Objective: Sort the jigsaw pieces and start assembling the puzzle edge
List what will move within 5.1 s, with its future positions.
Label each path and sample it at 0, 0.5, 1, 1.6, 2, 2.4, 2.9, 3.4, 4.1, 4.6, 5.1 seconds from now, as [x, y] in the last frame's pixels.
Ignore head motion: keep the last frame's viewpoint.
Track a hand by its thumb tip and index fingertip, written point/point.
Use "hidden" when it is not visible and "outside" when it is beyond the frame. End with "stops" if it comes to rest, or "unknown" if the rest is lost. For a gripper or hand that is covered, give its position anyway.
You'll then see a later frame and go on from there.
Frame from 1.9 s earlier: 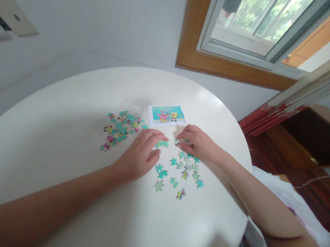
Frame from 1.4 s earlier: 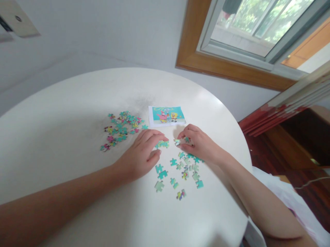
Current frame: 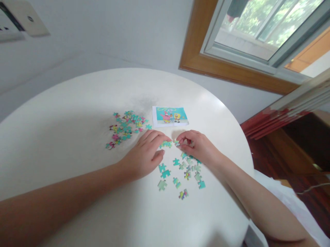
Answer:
small pale green puzzle piece: [177, 143] [182, 137] [200, 129] [199, 132] stops
light green puzzle edge piece: hidden hidden [196, 136] [196, 136] [196, 136] [196, 136] [179, 143] [174, 142] [174, 144] [174, 143] [176, 140]
left hand: [160, 150]/[171, 143] [161, 150]/[170, 143] [161, 150]/[170, 143] [161, 150]/[171, 143] [161, 150]/[171, 143] [161, 150]/[170, 144] [163, 147]/[169, 143] [166, 146]/[169, 141] [166, 147]/[168, 142] [164, 146]/[168, 142] [162, 143]/[165, 142]
right hand: [181, 146]/[178, 144] [189, 140]/[184, 136] [205, 132]/[200, 128] [202, 135]/[197, 131] [201, 137]/[196, 136] [201, 138]/[198, 137] [186, 144]/[183, 142] [178, 145]/[175, 144] [179, 146]/[176, 142] [178, 146]/[176, 143] [180, 142]/[178, 140]

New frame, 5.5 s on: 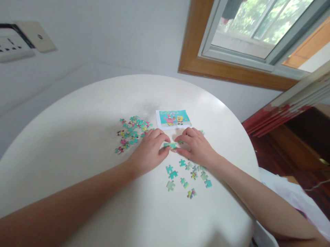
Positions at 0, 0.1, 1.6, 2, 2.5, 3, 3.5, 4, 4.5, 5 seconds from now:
teal puzzle piece: [194, 141] [194, 141] [194, 141] [194, 141] [194, 141] [194, 142] [192, 142] [179, 142] [193, 138] [193, 137]
right hand: [175, 150]/[176, 142] [175, 150]/[175, 143] [194, 132]/[193, 134] [196, 130]/[194, 132] [198, 142]/[196, 140] [197, 142]/[195, 141] [197, 143]/[195, 143] [185, 143]/[181, 143] [197, 138]/[193, 137] [205, 125]/[201, 125]

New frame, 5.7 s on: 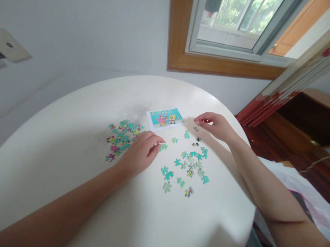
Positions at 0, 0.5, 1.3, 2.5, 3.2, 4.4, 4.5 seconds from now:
green and teal puzzle edge piece: [181, 182] [181, 182] [181, 182] [177, 163] [168, 145] stops
right hand: [198, 123]/[194, 123] [194, 143]/[188, 144] [189, 182]/[181, 181] [179, 168]/[173, 167] [164, 150]/[169, 144] [172, 148]/[168, 143] [173, 148]/[169, 143]

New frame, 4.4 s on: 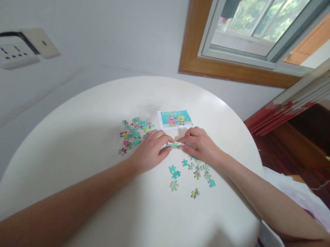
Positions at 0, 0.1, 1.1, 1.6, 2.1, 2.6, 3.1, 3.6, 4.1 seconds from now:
right hand: [181, 148]/[177, 142] [181, 148]/[177, 143] [189, 144]/[181, 143] [187, 143]/[182, 137] [187, 144]/[184, 141] [184, 147]/[181, 143] [190, 144]/[184, 141] [196, 138]/[187, 137] [201, 133]/[194, 133]

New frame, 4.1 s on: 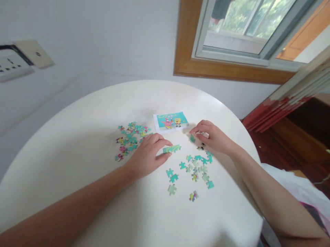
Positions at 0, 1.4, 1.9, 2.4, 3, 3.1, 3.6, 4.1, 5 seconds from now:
teal and pale green puzzle piece: [189, 158] [189, 158] [189, 158] [189, 158] [189, 158] [189, 158] [189, 157] [190, 157] [184, 145]
right hand: [198, 134]/[191, 135] [198, 134]/[190, 135] [199, 134]/[190, 134] [204, 132]/[196, 132] [210, 140]/[204, 142] [207, 143]/[201, 144] [194, 159]/[187, 158] [196, 157]/[192, 157] [189, 146]/[183, 146]

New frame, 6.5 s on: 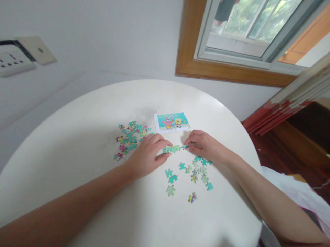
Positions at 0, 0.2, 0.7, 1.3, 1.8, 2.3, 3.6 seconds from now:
teal and pale green puzzle piece: [185, 146] [185, 146] [185, 146] [186, 147] [201, 144] [203, 140] [203, 135]
right hand: [188, 148]/[184, 147] [188, 148]/[184, 147] [188, 148]/[185, 147] [191, 149]/[189, 149] [207, 147]/[201, 148] [209, 139]/[204, 141] [207, 135]/[200, 131]

